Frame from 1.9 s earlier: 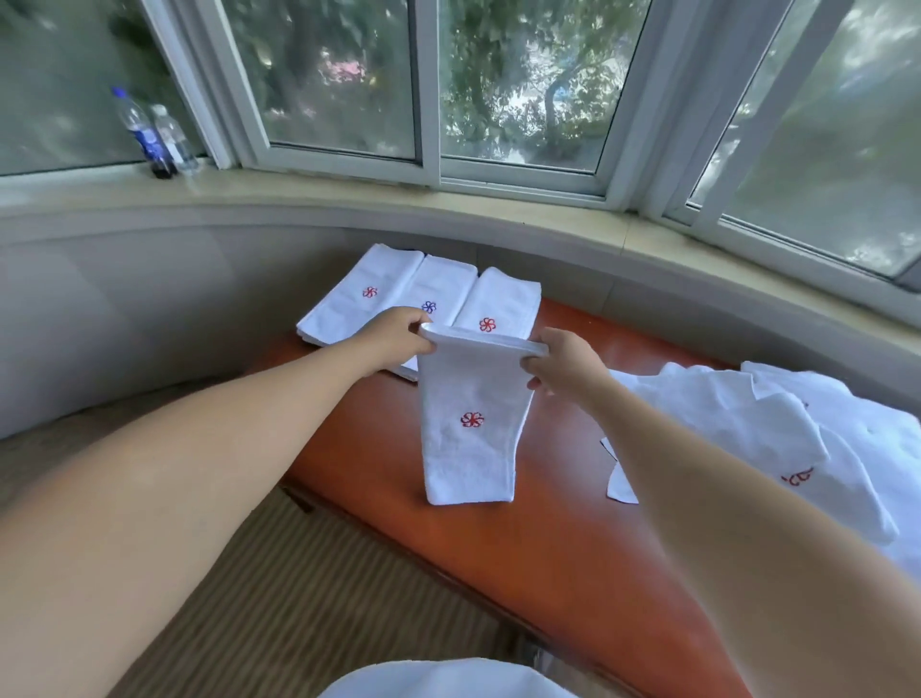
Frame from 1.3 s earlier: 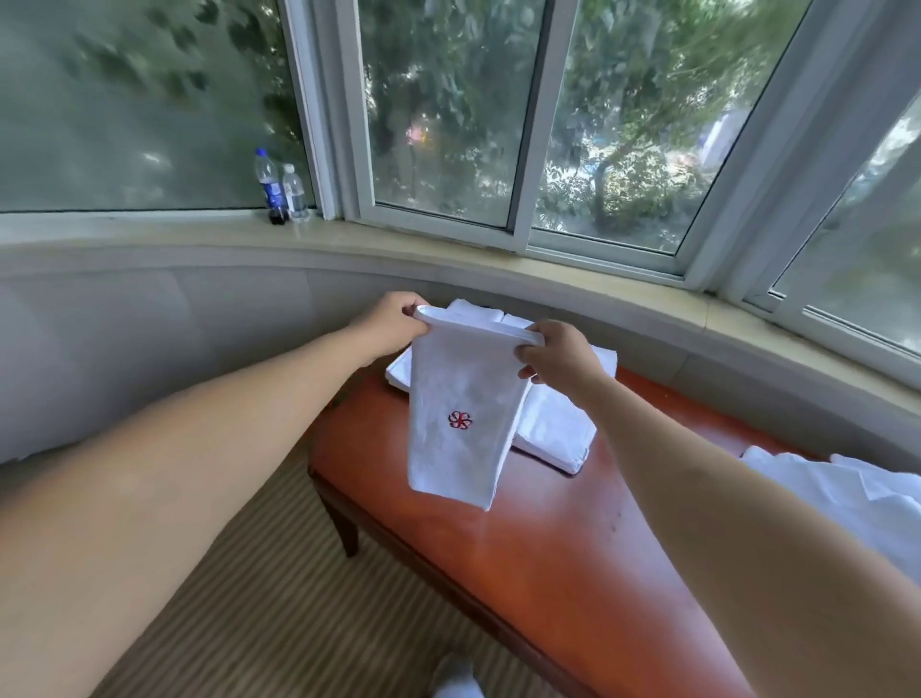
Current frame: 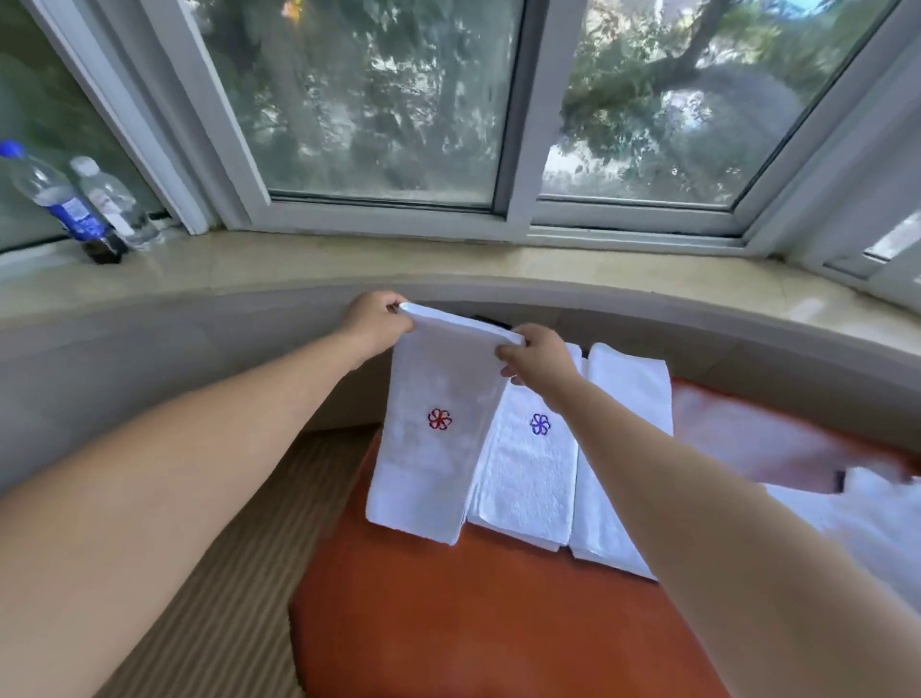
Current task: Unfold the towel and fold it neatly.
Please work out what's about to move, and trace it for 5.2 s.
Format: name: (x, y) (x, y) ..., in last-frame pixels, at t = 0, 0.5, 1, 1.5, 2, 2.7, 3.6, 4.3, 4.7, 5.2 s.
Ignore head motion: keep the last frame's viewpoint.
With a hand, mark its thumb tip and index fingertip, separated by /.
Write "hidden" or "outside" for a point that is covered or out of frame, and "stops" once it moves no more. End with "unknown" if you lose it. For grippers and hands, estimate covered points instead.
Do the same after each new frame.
white towel with red flower: (439, 423) (444, 401) stops
left hand: (411, 325)/(412, 320) (433, 306)/(434, 303) (432, 355)/(419, 358) (416, 416)/(399, 419) (394, 483)/(417, 450) (617, 643)/(621, 578) outside outside outside outside
right hand: (503, 352)/(508, 341) (502, 322)/(503, 323) (494, 360)/(507, 363) (465, 438)/(471, 447) (462, 506)/(473, 488) (674, 679)/(689, 623) outside outside outside outside

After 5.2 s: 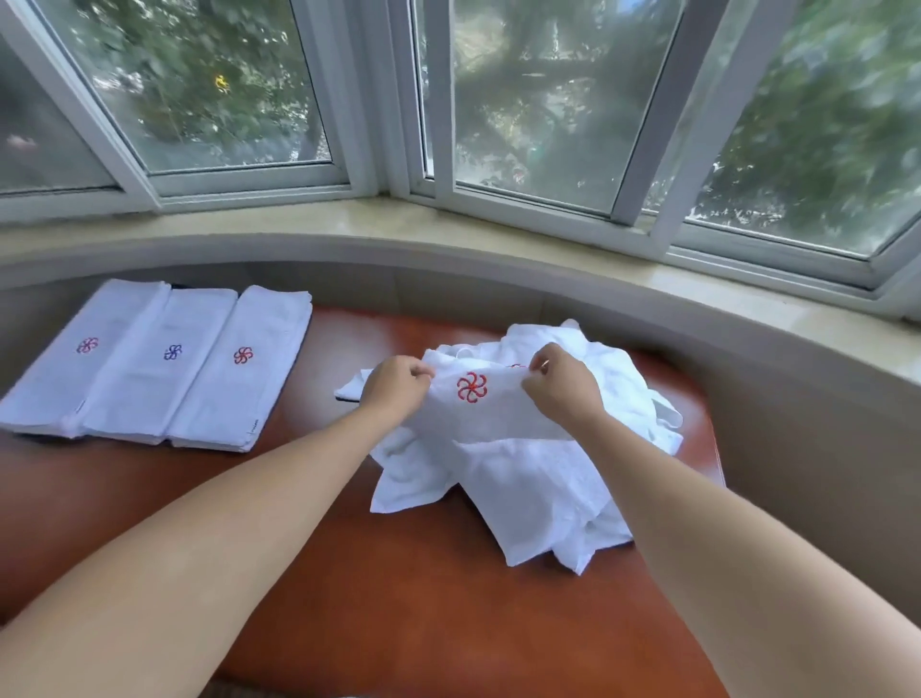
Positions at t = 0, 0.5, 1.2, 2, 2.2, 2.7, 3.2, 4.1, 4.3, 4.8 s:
white towel with red pinwheel flower: (475, 403) (383, 413) (405, 512) (398, 531) (387, 478) (342, 509) (362, 542) (333, 535) (350, 488) (333, 516)
left hand: (421, 375)/(434, 377) (319, 430)/(328, 438) (305, 532)/(305, 535) (340, 485)/(340, 488) (303, 423)/(298, 423) (255, 558)/(269, 560) (289, 526)/(273, 514) (233, 503)/(224, 514) (243, 462)/(244, 471) (229, 539)/(241, 541)
right hand: (538, 378)/(533, 373) (418, 339)/(397, 335) (434, 495)/(437, 505) (388, 499)/(389, 497) (387, 434)/(385, 435) (365, 522)/(363, 529) (383, 489)/(381, 480) (345, 480)/(359, 487) (376, 413)/(389, 418) (364, 505)/(371, 514)

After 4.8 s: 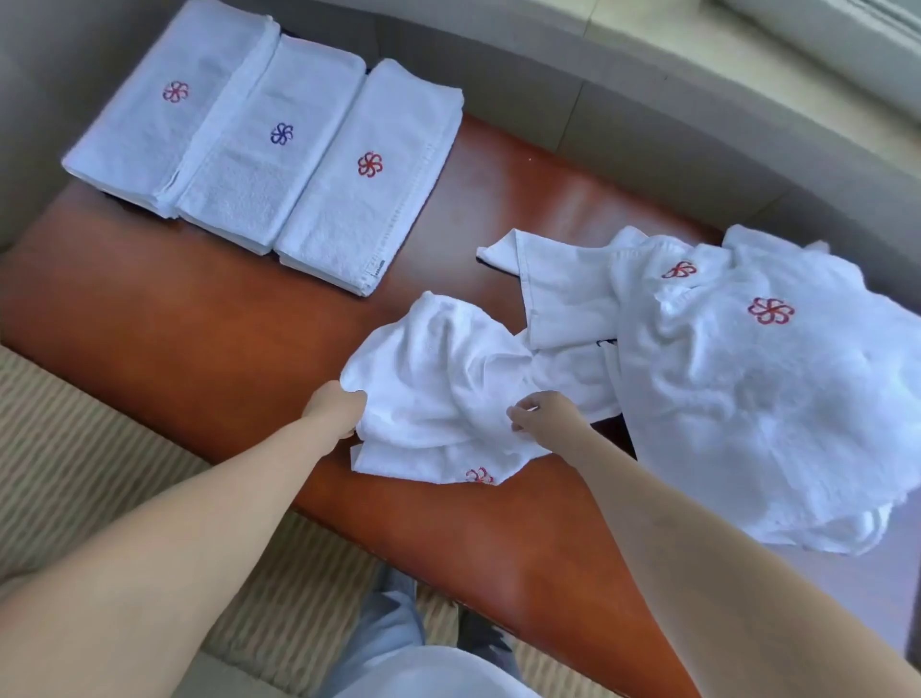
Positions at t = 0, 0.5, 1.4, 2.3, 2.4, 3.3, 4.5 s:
white towel with red pinwheel flower: (443, 391) (433, 390) (477, 342) (503, 224) (508, 222) (481, 417) (472, 334)
left hand: (352, 402)/(360, 403) (358, 394)/(360, 393) (333, 205)/(329, 212) (226, 39)/(228, 18) (241, 65)/(248, 27) (257, 199)/(256, 184) (351, 278)/(356, 271)
right hand: (510, 411)/(515, 423) (475, 407)/(485, 407) (678, 229)/(681, 226) (796, 136)/(790, 83) (805, 135)/(794, 84) (727, 252)/(713, 254) (601, 292)/(602, 285)

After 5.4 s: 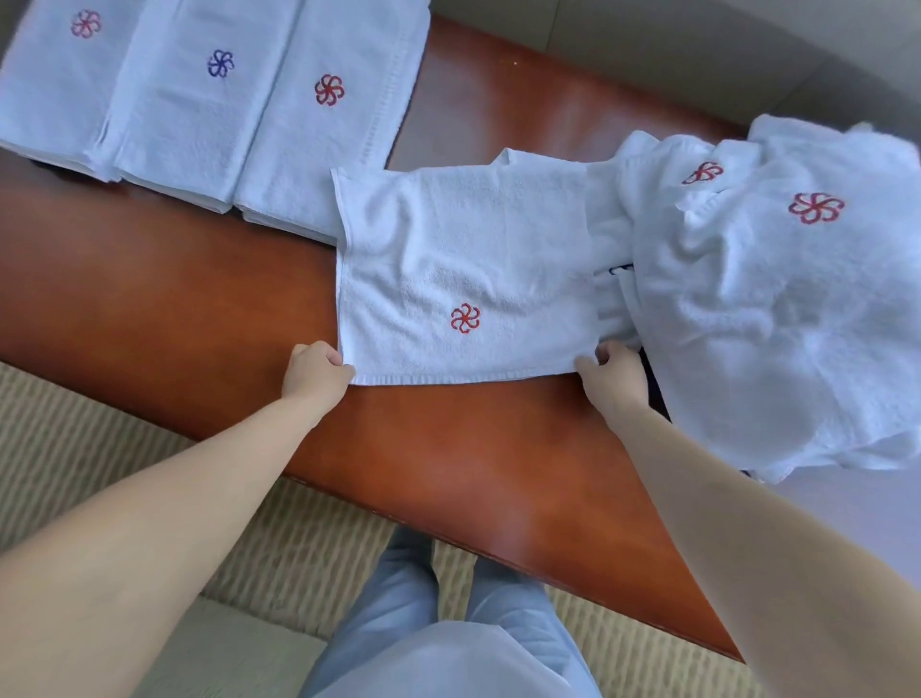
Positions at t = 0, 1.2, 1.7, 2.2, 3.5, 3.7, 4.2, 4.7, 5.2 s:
white towel with red pinwheel flower: (468, 281) (455, 208) (471, 358) (460, 542) (444, 381) (443, 380) (446, 379) (446, 379) (466, 396)
left hand: (345, 368)/(341, 368) (226, 150)/(231, 144) (144, 254)/(150, 231) (198, 399)/(193, 420) (307, 423)/(308, 418) (297, 427)/(303, 426) (430, 388)/(427, 344) (387, 395)/(380, 353) (529, 356)/(542, 322)
right hand: (581, 360)/(590, 361) (692, 180)/(692, 183) (819, 249)/(814, 240) (713, 380)/(732, 409) (572, 428)/(575, 433) (569, 431)/(572, 433) (455, 386)/(458, 346) (535, 394)/(541, 354) (569, 420)/(588, 406)

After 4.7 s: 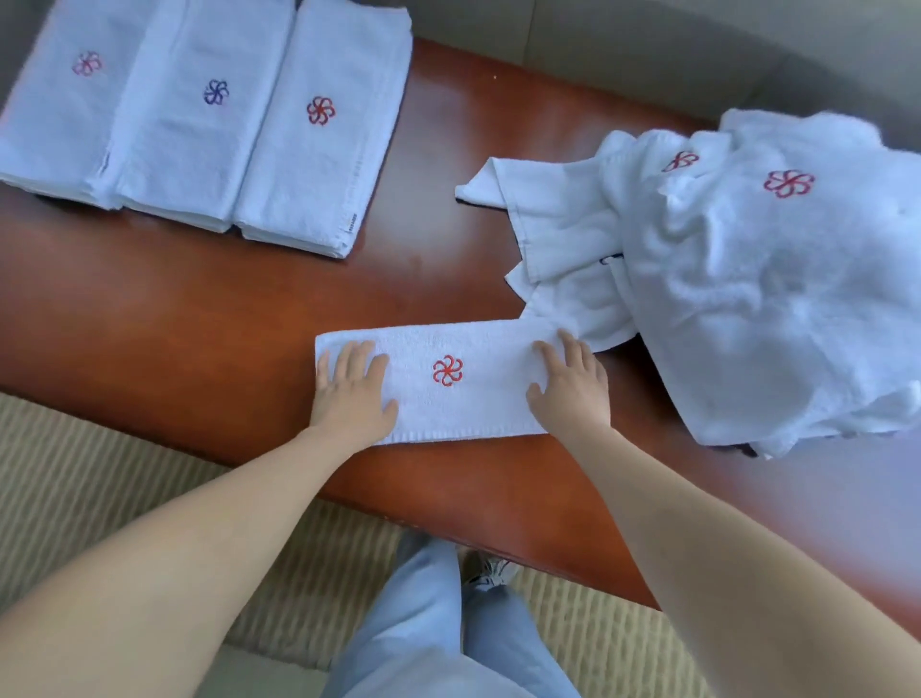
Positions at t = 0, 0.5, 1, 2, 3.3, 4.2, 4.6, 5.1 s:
white towel with red pinwheel flower: (449, 379) (469, 394) (449, 383) (247, 340) outside (214, 119) (214, 115) (219, 103)
left hand: (392, 397)/(382, 357) (529, 349)/(539, 316) (551, 348)/(553, 343) (112, 218)/(92, 194) outside outside outside (154, 107)/(171, 70)
right hand: (537, 386)/(540, 346) (573, 409)/(590, 395) (558, 410)/(569, 402) (331, 268)/(318, 260) outside outside/(256, 1) outside (194, 107)/(207, 72)

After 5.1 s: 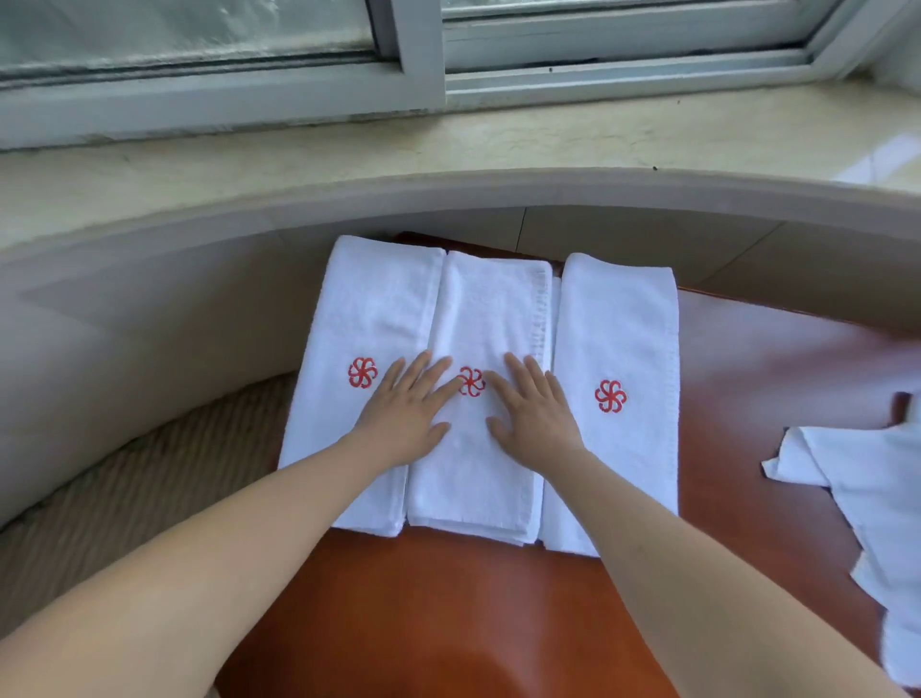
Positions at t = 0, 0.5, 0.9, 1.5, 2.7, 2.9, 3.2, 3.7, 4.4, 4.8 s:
left hand: (446, 419)/(455, 371) (457, 620)/(465, 552) outside/(537, 626) outside outside outside outside outside unknown
right hand: (491, 416)/(492, 369) (525, 615)/(539, 556) outside/(646, 660) outside outside outside outside outside outside unknown

